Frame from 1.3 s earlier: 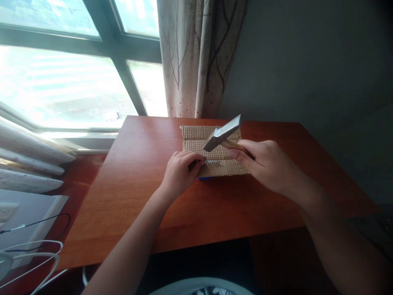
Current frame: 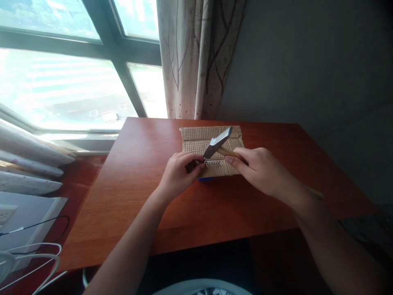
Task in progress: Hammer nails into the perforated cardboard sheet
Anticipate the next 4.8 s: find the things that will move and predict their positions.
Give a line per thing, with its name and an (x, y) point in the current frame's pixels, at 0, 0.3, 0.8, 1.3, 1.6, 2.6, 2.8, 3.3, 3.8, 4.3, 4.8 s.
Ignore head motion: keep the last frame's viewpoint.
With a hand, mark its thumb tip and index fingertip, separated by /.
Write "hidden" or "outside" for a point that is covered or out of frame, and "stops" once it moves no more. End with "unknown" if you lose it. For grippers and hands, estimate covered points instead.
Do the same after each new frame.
wooden-handled hammer: (235, 155) (236, 154) (232, 155) (228, 160) (228, 160) (263, 166) (257, 166) (250, 176) (245, 166) stops
left hand: (201, 164)/(204, 162) (201, 167)/(204, 158) (201, 167)/(203, 159) (201, 167)/(203, 159) (200, 167)/(204, 159) (196, 162)/(201, 158) (194, 161)/(199, 157) (191, 158)/(196, 154) (184, 151)/(179, 142) (186, 152)/(182, 145) (188, 152)/(182, 145)
right hand: (225, 158)/(240, 169) (226, 157)/(243, 169) (222, 158)/(237, 169) (221, 162)/(235, 171) (221, 163)/(235, 172) (254, 153)/(259, 152) (247, 154)/(250, 153) (240, 151)/(239, 151) (249, 143)/(243, 146) (241, 149)/(240, 145) (249, 150)/(240, 151)

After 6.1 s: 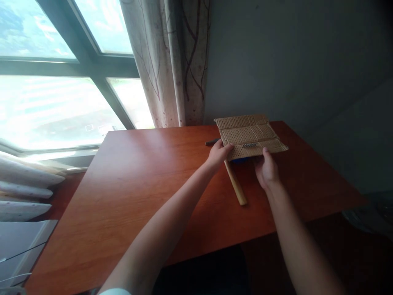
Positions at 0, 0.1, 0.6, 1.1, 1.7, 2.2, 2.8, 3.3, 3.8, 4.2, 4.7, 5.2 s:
left hand: (234, 145)/(234, 141) (235, 144)/(234, 141) (235, 145)/(233, 142) (196, 161)/(199, 162) (193, 168)/(193, 166) stops
right hand: (265, 147)/(255, 143) (264, 147)/(255, 143) (270, 151)/(260, 150) (198, 164)/(196, 173) (184, 157)/(186, 168) stops

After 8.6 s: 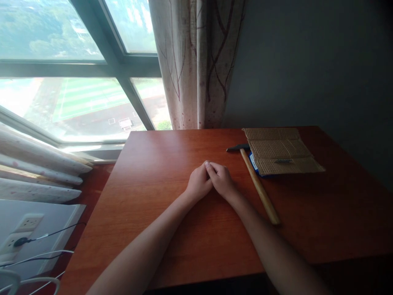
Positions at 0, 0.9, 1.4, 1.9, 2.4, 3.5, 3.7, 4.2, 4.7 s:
right hand: (207, 163)/(207, 174) (207, 163)/(208, 174) (207, 163)/(209, 175) (207, 163)/(209, 175) (207, 163)/(208, 175) (208, 164)/(210, 175) (208, 164)/(210, 176) (213, 161)/(214, 174) (212, 162)/(215, 175)

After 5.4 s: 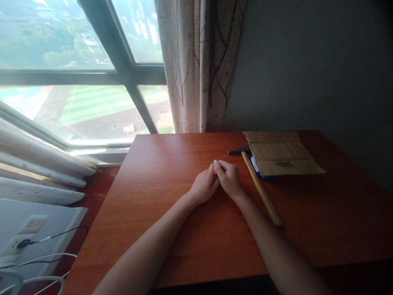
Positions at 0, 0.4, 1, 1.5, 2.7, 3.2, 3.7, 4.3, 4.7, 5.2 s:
wooden-handled hammer: (257, 181) (257, 181) (257, 181) (257, 181) (254, 180) (249, 180) (203, 188) (152, 213) (141, 219) (138, 217)
left hand: (220, 177)/(220, 170) (220, 179)/(220, 174) (218, 182)/(225, 183) (218, 187)/(219, 193) (220, 185)/(226, 187) (220, 182)/(225, 183) (209, 176)/(200, 161) (156, 191)/(152, 181) (145, 196)/(143, 186) (141, 195)/(139, 186)
right hand: (215, 162)/(220, 175) (214, 166)/(218, 176) (272, 203)/(270, 208) (268, 201)/(268, 197) (257, 198)/(260, 187) (253, 197)/(257, 186) (215, 217)/(213, 197) (227, 211)/(221, 206) (236, 207)/(228, 204) (237, 206)/(230, 204)

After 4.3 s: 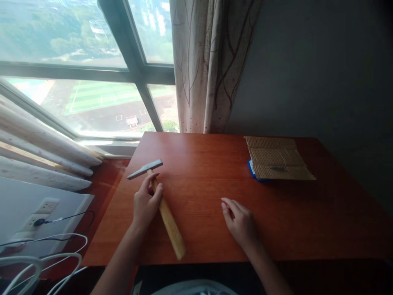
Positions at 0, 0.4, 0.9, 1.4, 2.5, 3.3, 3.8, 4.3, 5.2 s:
wooden-handled hammer: (161, 202) (151, 206) (148, 205) (150, 205) (148, 197) stops
perforated cardboard sheet: (278, 158) (278, 158) (278, 158) (278, 158) (278, 158) (272, 156) (199, 147) (185, 146) (185, 146)
blue plastic box: (255, 174) (255, 174) (255, 174) (255, 174) (255, 174) (260, 177) (196, 169) (182, 168) (182, 168)
left hand: (163, 184)/(159, 175) (153, 188)/(150, 179) (149, 187)/(146, 179) (149, 186)/(144, 179) (225, 177)/(224, 173) (259, 167)/(255, 162) (180, 166)/(182, 157) (162, 164)/(157, 156) (176, 156)/(177, 156)
right hand: (224, 207)/(218, 201) (232, 203)/(225, 201) (233, 203)/(227, 201) (233, 202)/(226, 201) (320, 180)/(310, 180) (300, 171)/(292, 167) (213, 162)/(209, 160) (201, 168)/(199, 175) (180, 162)/(182, 150)

